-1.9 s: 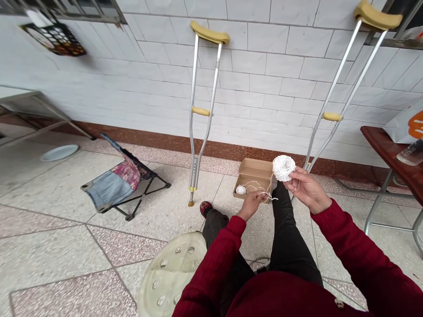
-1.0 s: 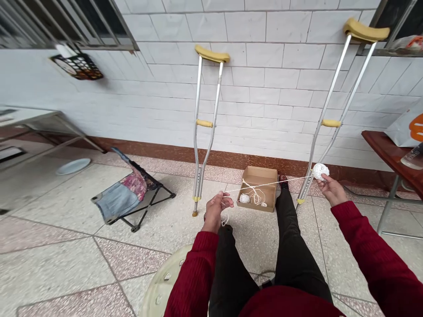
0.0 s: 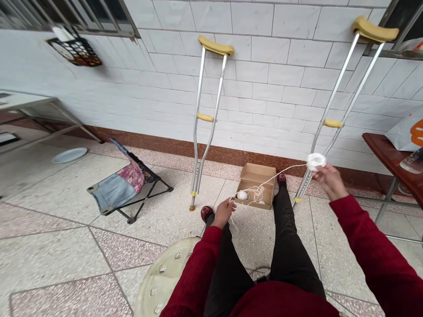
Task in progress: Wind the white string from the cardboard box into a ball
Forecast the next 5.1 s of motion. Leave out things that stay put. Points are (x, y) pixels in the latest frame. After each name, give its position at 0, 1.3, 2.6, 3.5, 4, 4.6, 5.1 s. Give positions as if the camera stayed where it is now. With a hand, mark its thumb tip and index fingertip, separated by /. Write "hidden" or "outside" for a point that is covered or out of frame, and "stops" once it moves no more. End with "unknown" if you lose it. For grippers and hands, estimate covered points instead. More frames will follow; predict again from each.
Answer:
large ball of white string: hidden (274, 174) (295, 161) (299, 174) (299, 204) (303, 171) (310, 168)
left hand: (235, 197)/(233, 198) (269, 206)/(272, 214) (261, 218)/(263, 226) (250, 199)/(253, 197) (248, 195)/(250, 195) (264, 221)/(270, 221) (258, 221)/(262, 228)

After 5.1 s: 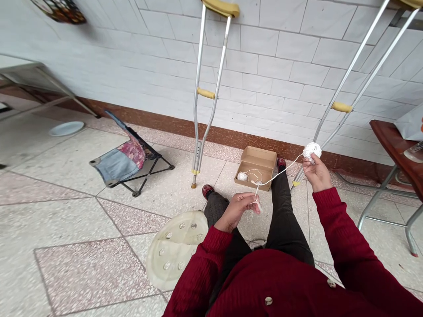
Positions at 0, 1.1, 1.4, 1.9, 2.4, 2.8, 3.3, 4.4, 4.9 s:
large ball of white string: (312, 152) (280, 188) (268, 179) (269, 186) (276, 179) (284, 169) (271, 174) (285, 157) (276, 166)
left hand: (258, 198)/(261, 204) (243, 192)/(244, 199) (260, 210)/(258, 217) (259, 190)/(261, 199) (260, 198)/(264, 199) (247, 199)/(246, 208) (258, 190)/(259, 178) (251, 200)/(250, 208) (258, 184)/(259, 172)
right hand: (309, 153)/(313, 154) (282, 195)/(279, 186) (273, 184)/(269, 178) (273, 193)/(269, 186) (279, 185)/(277, 176) (286, 176)/(287, 170) (273, 180)/(272, 173) (287, 162)/(288, 159) (279, 171)/(277, 164)

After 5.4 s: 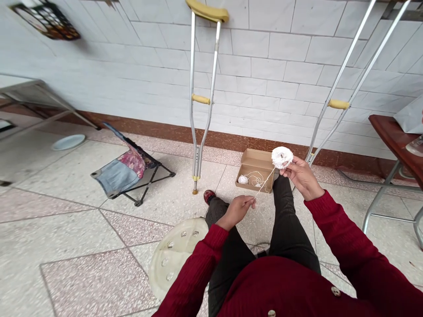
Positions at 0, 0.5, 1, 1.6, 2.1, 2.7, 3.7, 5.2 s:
large ball of white string: (282, 158) (268, 169) (270, 168) (263, 200) (275, 179) (274, 192) (280, 184) (265, 191)
left hand: (253, 200)/(255, 209) (264, 182)/(264, 172) (264, 204)/(264, 214) (249, 183)/(247, 194) (268, 217)/(264, 229) (269, 213)/(267, 226) (247, 202)/(250, 204) (261, 220)/(256, 231)
right hand: (283, 163)/(282, 159) (271, 175)/(269, 168) (274, 171)/(271, 163) (272, 203)/(261, 196) (277, 185)/(278, 176) (275, 200)/(276, 193) (283, 191)/(280, 182) (276, 192)/(266, 185)

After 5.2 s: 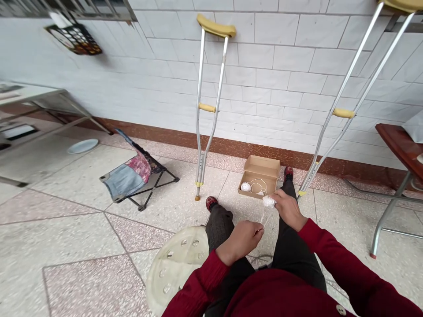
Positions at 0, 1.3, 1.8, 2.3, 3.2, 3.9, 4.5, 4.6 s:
large ball of white string: (269, 202) (287, 189) (314, 183) (316, 175) (351, 161) (307, 159) (311, 146) (325, 140)
left hand: (264, 233)/(258, 245) (251, 233)/(255, 238) (224, 203)/(226, 202) (219, 181)/(224, 180) (215, 197)/(212, 210) (247, 194)/(248, 186) (284, 202)/(285, 201) (281, 206)/(281, 204)
right hand: (280, 203)/(270, 195) (286, 197)/(286, 187) (311, 194)/(313, 184) (314, 184)/(318, 176) (344, 167)/(351, 162) (307, 168)/(309, 156) (313, 154)/(318, 145) (321, 152)/(328, 142)

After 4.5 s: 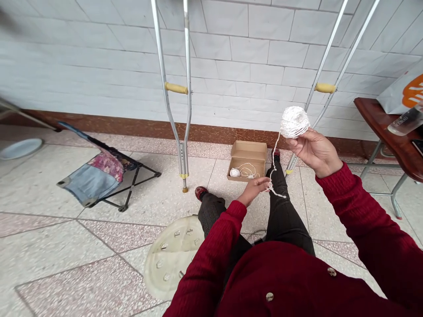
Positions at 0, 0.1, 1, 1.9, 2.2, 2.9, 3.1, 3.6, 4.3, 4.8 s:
large ball of white string: (294, 122) (308, 116) (316, 124) (321, 142) (327, 147) (293, 152) (273, 169) (264, 189) (268, 193) (282, 166)
left hand: (270, 183)/(271, 182) (268, 187)/(268, 185) (270, 192)/(270, 201) (260, 194)/(261, 196) (255, 192)/(258, 194) (244, 179)/(246, 178) (246, 180)/(249, 179) (260, 192)/(263, 192) (236, 192)/(240, 193) (211, 185)/(217, 188)
right hand: (296, 131)/(301, 121) (304, 128)/(310, 117) (315, 135)/(323, 128) (321, 150)/(327, 145) (328, 155)/(334, 150) (293, 158)/(294, 151) (273, 176)/(272, 167) (265, 195)/(262, 187) (270, 199)/(266, 192) (283, 175)/(284, 169)

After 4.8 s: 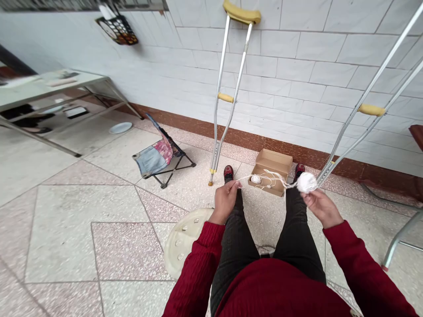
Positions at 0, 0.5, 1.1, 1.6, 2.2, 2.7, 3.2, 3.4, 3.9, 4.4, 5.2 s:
large ball of white string: (307, 182) (370, 167) (362, 156) (411, 148) (289, 156) (277, 189) (292, 177) (275, 212) (294, 180) (277, 225) (278, 238)
left hand: (237, 183)/(241, 187) (222, 182)/(224, 188) (226, 192)/(228, 197) (206, 198)/(208, 199) (287, 181)/(289, 187) (275, 181)/(274, 187) (279, 218)/(273, 229) (273, 205)/(269, 214) (283, 222)/(282, 236) (274, 215)/(275, 222) (274, 223)/(275, 231)
right hand: (307, 192)/(309, 186) (362, 172)/(369, 168) (360, 162)/(366, 157) (397, 156)/(410, 149) (290, 162)/(287, 152) (283, 194)/(275, 186) (295, 182)/(292, 175) (285, 214)/(276, 208) (294, 184)/(297, 180) (282, 227)/(278, 217) (282, 243)/(276, 234)

